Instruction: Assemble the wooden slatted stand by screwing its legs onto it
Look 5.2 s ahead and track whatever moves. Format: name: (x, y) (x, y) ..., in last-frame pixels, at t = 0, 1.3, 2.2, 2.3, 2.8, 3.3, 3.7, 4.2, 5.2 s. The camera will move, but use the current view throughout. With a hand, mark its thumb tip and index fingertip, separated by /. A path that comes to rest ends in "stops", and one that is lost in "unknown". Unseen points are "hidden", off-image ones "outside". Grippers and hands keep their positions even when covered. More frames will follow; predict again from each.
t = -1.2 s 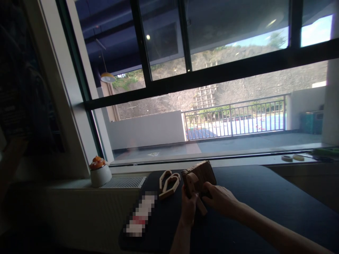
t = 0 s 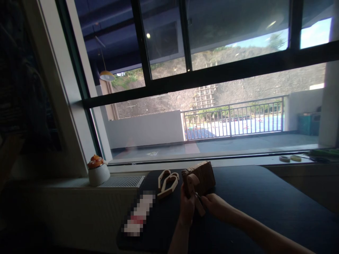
wooden slatted stand: (201, 178) hidden (200, 178) (201, 177) (203, 178) (211, 194) stops
dark-handled screwdriver: (201, 198) (204, 195) (205, 193) (205, 195) (206, 195) (203, 186) (202, 190) (202, 189) (204, 191)
right hand: (203, 195)/(207, 208) (206, 196)/(206, 199) (206, 192)/(210, 200) (207, 197)/(207, 198) (207, 191)/(210, 204) (205, 188)/(202, 187) (205, 192)/(203, 191) stops

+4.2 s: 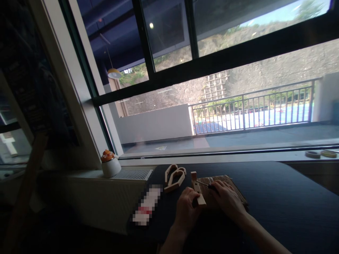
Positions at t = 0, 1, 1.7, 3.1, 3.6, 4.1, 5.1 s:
dark-handled screwdriver: (209, 186) (211, 188) (227, 187) (239, 184) (247, 189) (220, 218) (238, 217)
curved wooden leg: (177, 184) (177, 184) (177, 184) (207, 174) (209, 186) (211, 190) (218, 196)
left hand: (201, 200)/(203, 199) (197, 182)/(195, 184) (172, 172)/(171, 173) (209, 188)/(208, 186) (189, 171)/(189, 167) (196, 189)/(196, 182) (193, 188)/(196, 187)
right hand: (213, 189)/(210, 188) (216, 191)/(212, 187) (227, 191)/(224, 185) (237, 187)/(237, 184) (242, 192)/(239, 189) (221, 212)/(208, 201) (230, 212)/(227, 206)

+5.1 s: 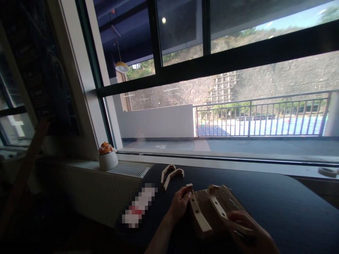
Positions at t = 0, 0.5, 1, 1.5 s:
dark-handled screwdriver: (239, 234) (227, 239) (241, 236) (244, 248)
right hand: (231, 227)/(228, 219) (221, 227)/(216, 218) (228, 223)/(227, 217) (225, 224)/(223, 223)

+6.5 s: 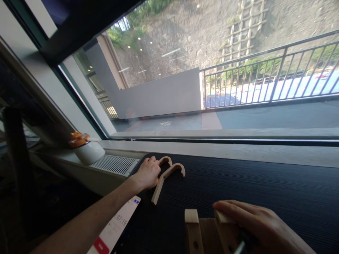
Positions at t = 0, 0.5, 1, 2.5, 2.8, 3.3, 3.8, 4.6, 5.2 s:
dark-handled screwdriver: (243, 243) (238, 244) outside outside outside outside outside outside outside
curved wooden leg: (226, 231) (228, 236) outside outside outside outside outside outside outside
left hand: (161, 175)/(158, 176) (153, 167)/(153, 170) (219, 211)/(223, 204) (268, 246)/(264, 219) (253, 246)/(253, 217) (220, 212)/(221, 189) (236, 235)/(236, 208) (243, 232)/(239, 217) (222, 215)/(223, 204)
right hand: (248, 232)/(211, 210) (243, 233)/(208, 209) (250, 253)/(222, 220) outside/(331, 244) outside outside/(256, 253) outside (247, 253)/(227, 248) outside

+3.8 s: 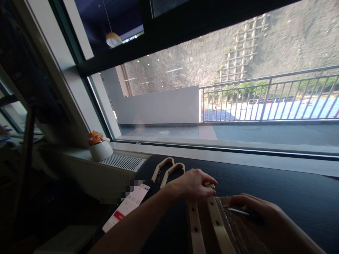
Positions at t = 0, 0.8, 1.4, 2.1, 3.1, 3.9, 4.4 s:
dark-handled screwdriver: (245, 213) (223, 214) (222, 218) (222, 208) (220, 212) (220, 213) (221, 210)
curved wooden leg: (217, 220) (219, 223) (218, 222) (222, 230) stops
left hand: (216, 194)/(219, 185) (220, 192)/(220, 190) (209, 181)/(211, 180) (202, 200)/(206, 201) (212, 195)/(218, 193) (211, 195)/(215, 196) (204, 212)/(210, 217)
right hand: (235, 214)/(226, 210) (223, 206)/(212, 206) (219, 208)/(214, 216) (218, 208)/(213, 210) (219, 212)/(208, 209) (218, 213)/(206, 209) (218, 212)/(209, 209)

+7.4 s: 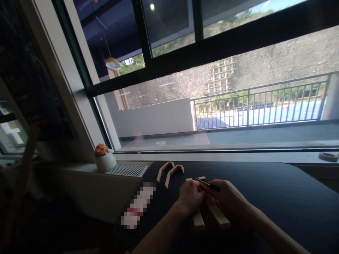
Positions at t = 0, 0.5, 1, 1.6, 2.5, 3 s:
left hand: (206, 191)/(208, 191) (203, 193)/(207, 191) (203, 192)/(206, 190) (205, 197)/(207, 198) (209, 206)/(209, 200) (205, 193)/(207, 191)

